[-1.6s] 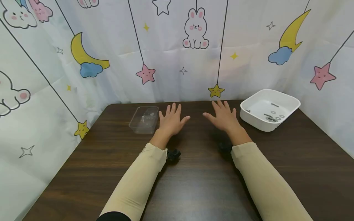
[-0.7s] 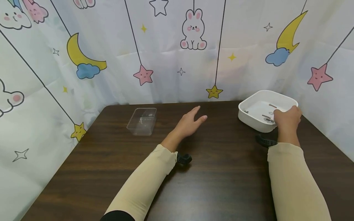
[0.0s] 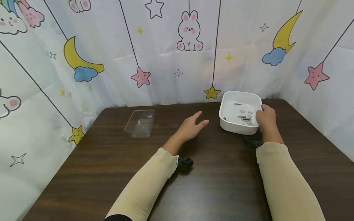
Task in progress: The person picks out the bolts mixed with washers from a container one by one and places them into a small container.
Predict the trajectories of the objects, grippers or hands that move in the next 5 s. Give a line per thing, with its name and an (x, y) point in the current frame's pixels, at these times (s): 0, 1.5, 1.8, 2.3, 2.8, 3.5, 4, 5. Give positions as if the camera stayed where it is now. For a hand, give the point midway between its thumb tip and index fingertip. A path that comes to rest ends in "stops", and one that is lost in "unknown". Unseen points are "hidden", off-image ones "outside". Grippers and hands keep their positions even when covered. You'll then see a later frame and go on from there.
short silver bolt: (225, 118) (225, 118) (225, 118) (225, 118) (225, 118) (225, 118) (185, 130) hidden
short dark bolt: (225, 118) (225, 118) (225, 118) (225, 118) (225, 118) (225, 118) (225, 118) (182, 118)
left hand: (207, 116) (187, 124) (187, 124) (187, 123) (185, 123) (184, 127) stops

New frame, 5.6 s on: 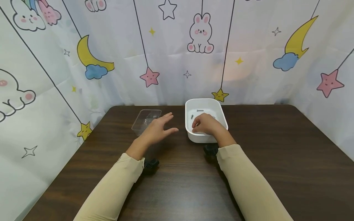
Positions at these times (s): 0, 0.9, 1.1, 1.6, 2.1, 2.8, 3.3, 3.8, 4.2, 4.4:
small clear plastic container: (146, 122) (152, 123) (158, 125) (165, 125) stops
short silver bolt: (193, 129) (178, 112) (169, 119) (165, 129) (166, 130) (165, 129) (160, 124) stops
left hand: (176, 123) (145, 128) (151, 129) (157, 128) (157, 128) unknown
right hand: (194, 131) (178, 112) (170, 119) (166, 130) (166, 131) (167, 131) (167, 131) (171, 124) (191, 115) (200, 116)

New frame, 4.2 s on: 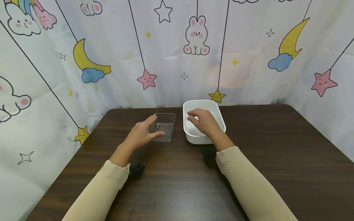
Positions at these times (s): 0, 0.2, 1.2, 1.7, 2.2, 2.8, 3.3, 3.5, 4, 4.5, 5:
long silver bolt: hidden hidden (203, 127) (201, 130) (202, 130) (200, 126) (197, 123) (197, 121) (195, 120) (194, 117) (192, 113)
left hand: (161, 125) (174, 127) (192, 130) stops
right hand: (189, 116) (198, 117) (205, 128) (205, 129) (204, 129) (202, 129) (198, 123) (198, 121) (196, 121) (194, 119) (191, 114)

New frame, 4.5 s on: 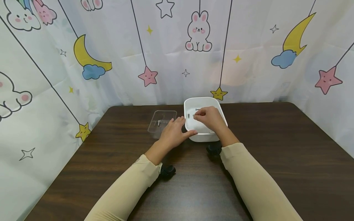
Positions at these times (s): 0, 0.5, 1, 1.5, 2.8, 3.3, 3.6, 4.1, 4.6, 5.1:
long silver bolt: (195, 115) (194, 111) (193, 111) (193, 111) (165, 127) (163, 130) (163, 129) (163, 129) (163, 123) (163, 123)
right hand: (195, 117) (193, 112) (191, 112) (190, 112) (164, 129) (162, 132) (163, 131) (163, 132) (165, 129) (186, 118)

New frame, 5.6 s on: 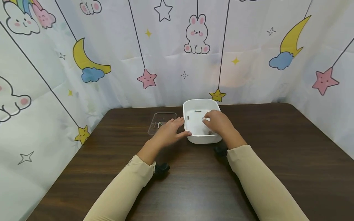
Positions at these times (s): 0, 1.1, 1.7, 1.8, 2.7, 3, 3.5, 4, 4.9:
long silver bolt: hidden (207, 130) (204, 127) (203, 126) (200, 126) (200, 123) (196, 117) (195, 116) (186, 116)
right hand: (204, 120) (210, 129) (204, 128) (204, 127) (201, 127) (200, 125) (195, 119) (194, 117) (186, 119)

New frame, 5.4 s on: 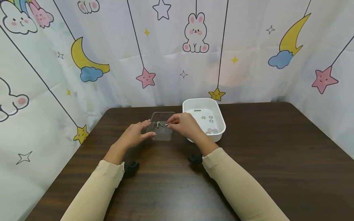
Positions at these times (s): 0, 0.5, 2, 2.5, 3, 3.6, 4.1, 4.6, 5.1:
long silver bolt: (168, 124) (162, 130) (162, 128) hidden hidden (162, 123) stops
short dark bolt: (188, 117) (188, 117) (188, 117) (188, 117) (188, 117) (188, 117) (187, 118) (191, 124) (193, 128)
left hand: (154, 128) (154, 128) (154, 128) (159, 126) (184, 128) (189, 130) stops
right hand: (168, 125) (162, 131) (162, 131) (164, 125) (178, 102) (191, 111) (188, 118) (195, 127) (197, 127)

